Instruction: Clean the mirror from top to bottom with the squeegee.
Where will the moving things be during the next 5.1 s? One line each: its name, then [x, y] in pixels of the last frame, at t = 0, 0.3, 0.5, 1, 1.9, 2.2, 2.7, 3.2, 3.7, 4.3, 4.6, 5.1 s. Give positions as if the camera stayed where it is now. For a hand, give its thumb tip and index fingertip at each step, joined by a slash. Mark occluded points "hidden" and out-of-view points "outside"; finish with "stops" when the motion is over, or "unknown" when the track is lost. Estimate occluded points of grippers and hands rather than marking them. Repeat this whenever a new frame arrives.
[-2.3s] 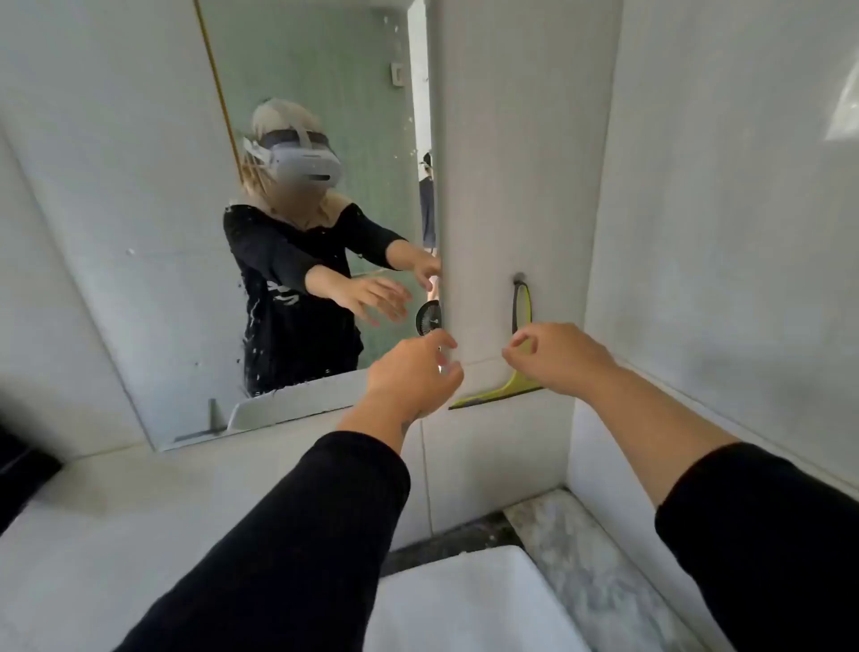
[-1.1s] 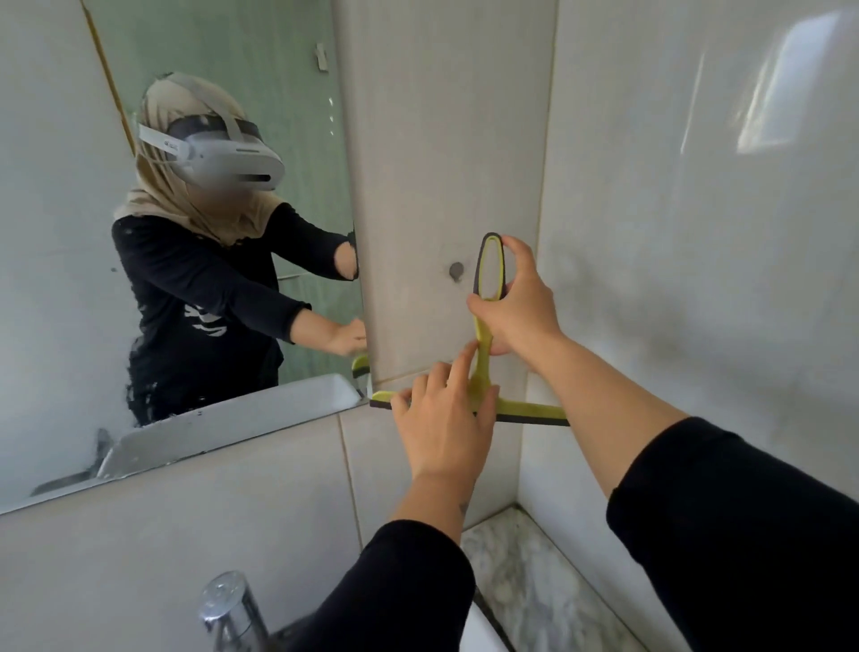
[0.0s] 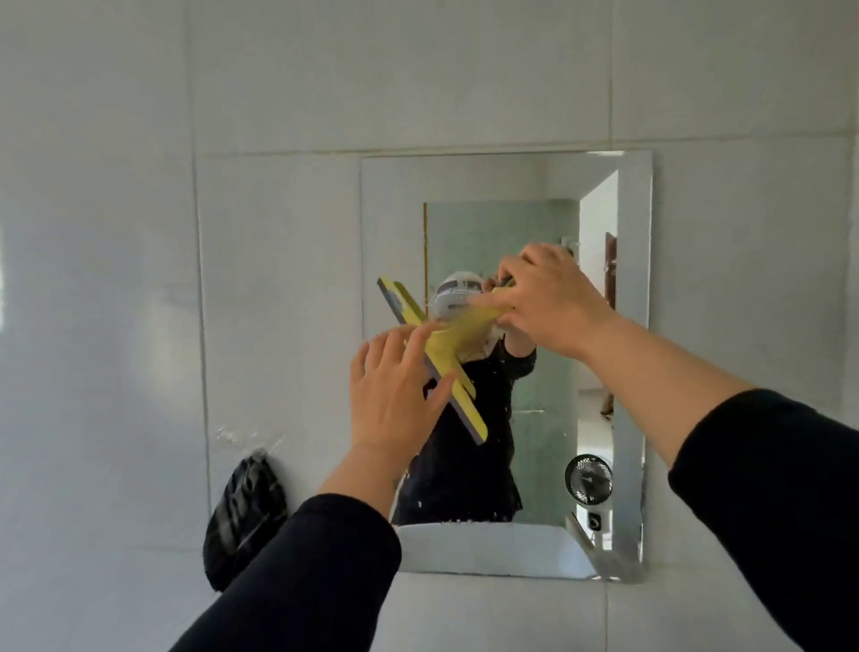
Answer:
yellow-green squeegee: [463, 329] [415, 200] [398, 173] [393, 167] [533, 186] [584, 194] [634, 213] [602, 239] [519, 257] [434, 269] [452, 274] [536, 286]
left hand: [451, 369]/[430, 327] [404, 327]/[382, 299] [421, 325]/[395, 290] [456, 321]/[411, 270] [514, 342]/[479, 277] [511, 345]/[478, 280] [513, 343]/[478, 280] [499, 344]/[474, 286] [465, 370]/[422, 315] [453, 385]/[401, 331] [448, 388]/[402, 333] [460, 379]/[420, 323]
right hand: [491, 313]/[465, 295] [452, 192]/[421, 174] [438, 169]/[401, 150] [429, 164]/[393, 143] [578, 191]/[536, 162] [621, 208]/[585, 178] [650, 233]/[634, 201] [587, 263]/[600, 228] [502, 278]/[523, 245] [450, 293]/[433, 256] [485, 291]/[450, 260] [559, 307]/[533, 271]

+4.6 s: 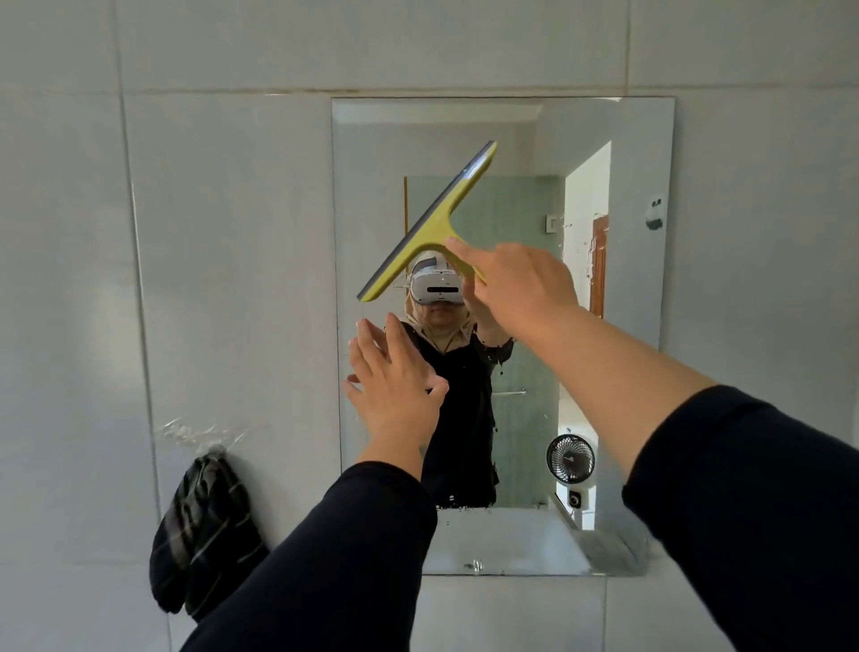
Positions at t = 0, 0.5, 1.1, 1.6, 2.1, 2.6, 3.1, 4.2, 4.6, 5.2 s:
yellow-green squeegee: [447, 241] [546, 255] [605, 293] [553, 325] [451, 344] [445, 369] [525, 375] [569, 430] [517, 447] [434, 467]
left hand: [440, 376]/[386, 313] [454, 366]/[407, 301] [465, 366]/[430, 298] [448, 370]/[407, 307] [368, 390]/[323, 321] [403, 390]/[366, 328] [465, 401]/[437, 337] [471, 403]/[442, 340] [405, 393]/[390, 352] [375, 413]/[364, 373]
right hand: [485, 262]/[444, 224] [572, 281]/[542, 239] [609, 333]/[601, 281] [538, 361]/[553, 316] [443, 384]/[453, 335] [486, 401]/[447, 354] [556, 411]/[528, 361] [563, 480]/[570, 423] [501, 493]/[520, 441] [428, 515]/[439, 458]

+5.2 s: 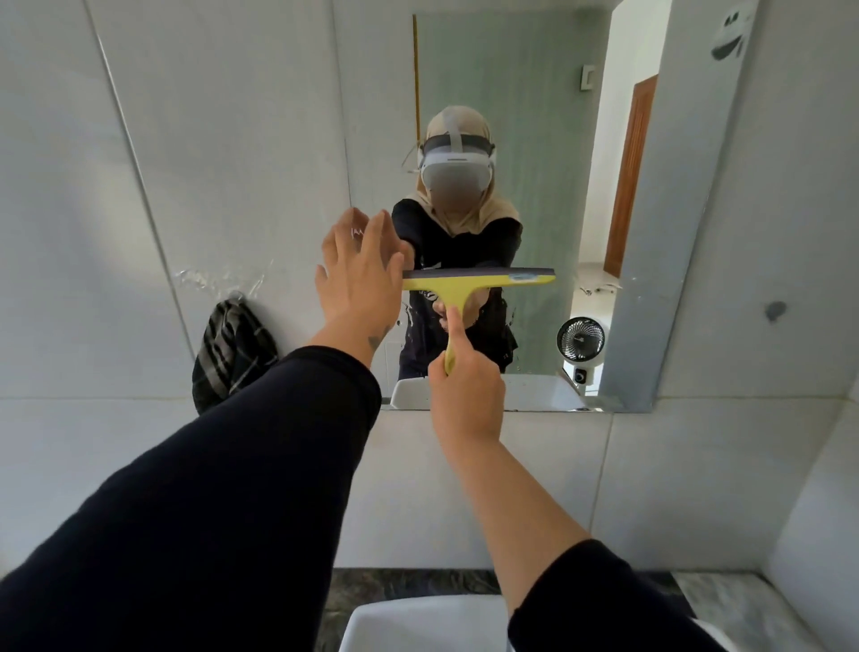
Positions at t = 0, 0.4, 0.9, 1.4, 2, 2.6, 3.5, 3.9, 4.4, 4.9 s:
yellow-green squeegee: [455, 304] [429, 317] [504, 325] [606, 331] [608, 383] [490, 394] [512, 409] [564, 411] [606, 431] [644, 480]
left hand: [392, 253]/[379, 212] [409, 264]/[392, 220] [462, 294]/[449, 249] [505, 311]/[497, 259] [502, 308]/[491, 266] [422, 320]/[415, 276] [469, 365]/[460, 312] [519, 368]/[516, 315] [523, 379]/[536, 327] [543, 395]/[546, 332]
right hand: [448, 348]/[460, 296] [457, 363]/[426, 303] [557, 358]/[501, 313] [613, 367]/[600, 319] [593, 401]/[595, 364] [480, 414]/[487, 377] [544, 433]/[509, 390] [578, 433]/[560, 392] [607, 461]/[603, 421] [641, 502]/[646, 449]

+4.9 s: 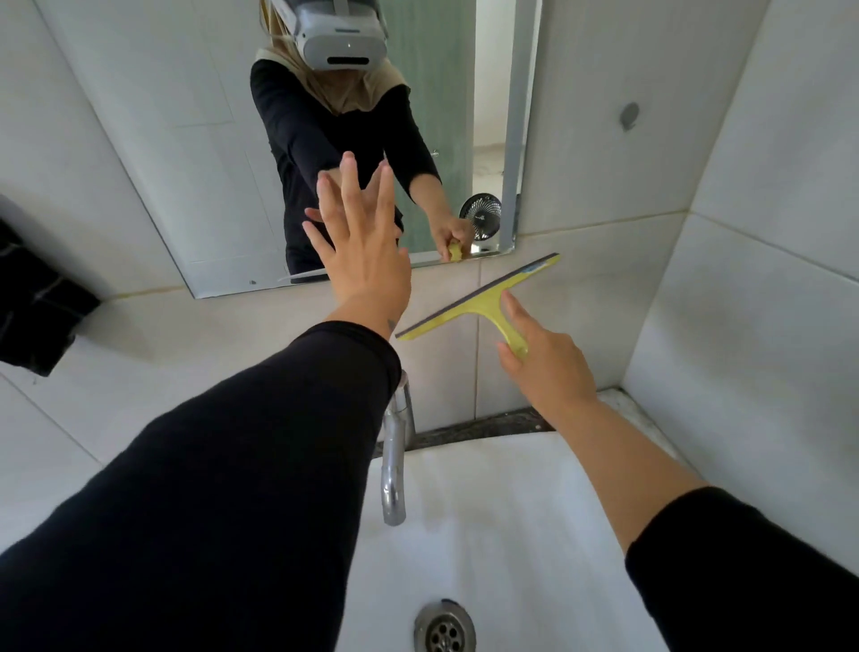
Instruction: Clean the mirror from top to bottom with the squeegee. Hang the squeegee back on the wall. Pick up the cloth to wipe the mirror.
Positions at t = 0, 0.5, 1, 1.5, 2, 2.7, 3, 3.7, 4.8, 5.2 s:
yellow-green squeegee: [494, 312] [575, 332] [556, 283] [616, 245] [616, 231] [623, 185] stops
black plaid cloth: [38, 302] [38, 302] [38, 302] [38, 302] [38, 302] [38, 302] [38, 302] outside hidden outside
left hand: [397, 248]/[383, 165] [563, 246]/[549, 189] [497, 228]/[468, 194] [527, 302]/[530, 277] [545, 304]/[549, 263] [434, 236]/[446, 226] [203, 232]/[222, 234] outside outside outside
right hand: [500, 338]/[504, 285] [611, 355]/[586, 326] [713, 204]/[694, 202] [665, 115]/[650, 107] [632, 121]/[630, 116] [476, 158]/[473, 145] [255, 212]/[255, 201] outside unknown

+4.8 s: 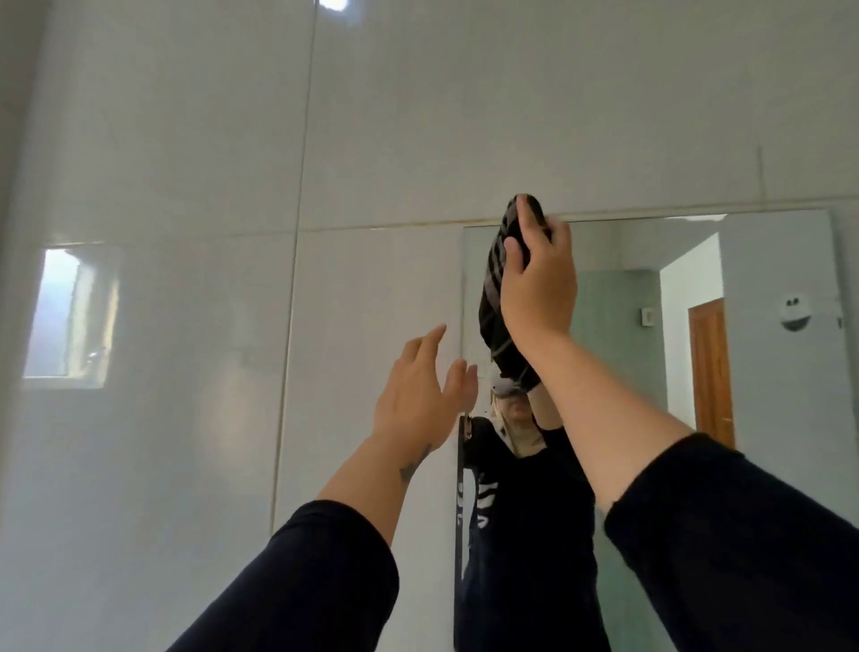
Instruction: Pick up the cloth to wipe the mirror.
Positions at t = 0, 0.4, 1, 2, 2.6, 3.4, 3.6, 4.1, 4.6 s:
black plaid cloth: [505, 289] [513, 280] [659, 272] [623, 293] [518, 355] [774, 338] [824, 379] [682, 370] [487, 399]
left hand: [464, 353]/[444, 314] [476, 376]/[441, 330] [560, 391]/[521, 331] [525, 399]/[491, 347] [483, 432]/[433, 378] [582, 429]/[518, 365] [581, 429]/[516, 366] [557, 427]/[512, 370] [442, 448]/[410, 393]
right hand: [516, 236]/[523, 195] [454, 270]/[457, 224] [627, 243]/[629, 200] [592, 275]/[604, 230] [476, 350]/[453, 309] [760, 309]/[767, 272] [829, 333]/[845, 298] [665, 355]/[676, 314] [473, 407]/[460, 358]

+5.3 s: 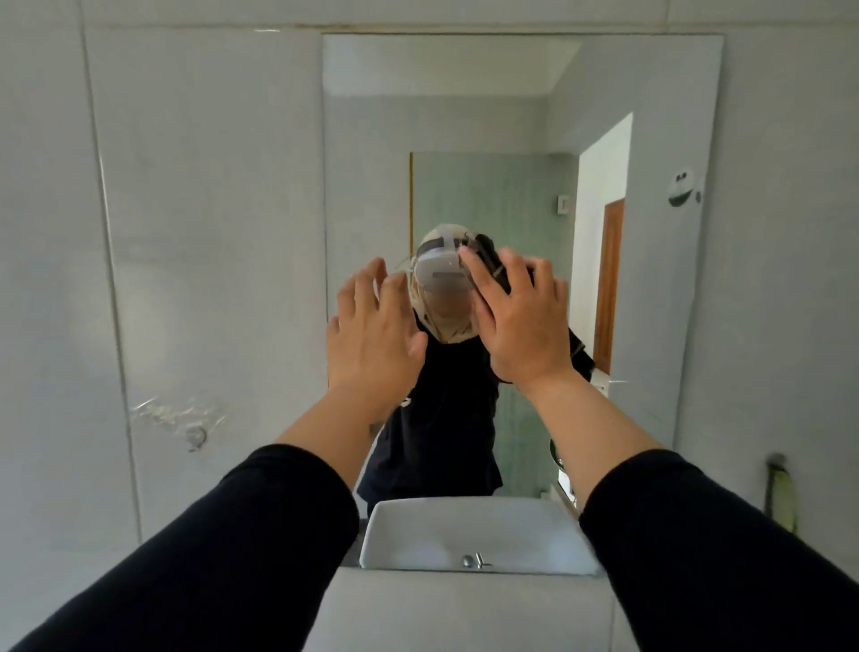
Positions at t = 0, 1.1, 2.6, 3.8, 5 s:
black plaid cloth: [521, 307] [552, 353] [615, 453] [395, 512] [574, 567]
left hand: [422, 328]/[400, 279] [438, 338]/[429, 290] [437, 490]/[441, 413] [319, 526]/[301, 467] [396, 619]/[395, 539]
right hand: [479, 290]/[471, 246] [535, 349]/[551, 308] [604, 424]/[626, 388] [378, 524]/[334, 486] [560, 546]/[578, 514]

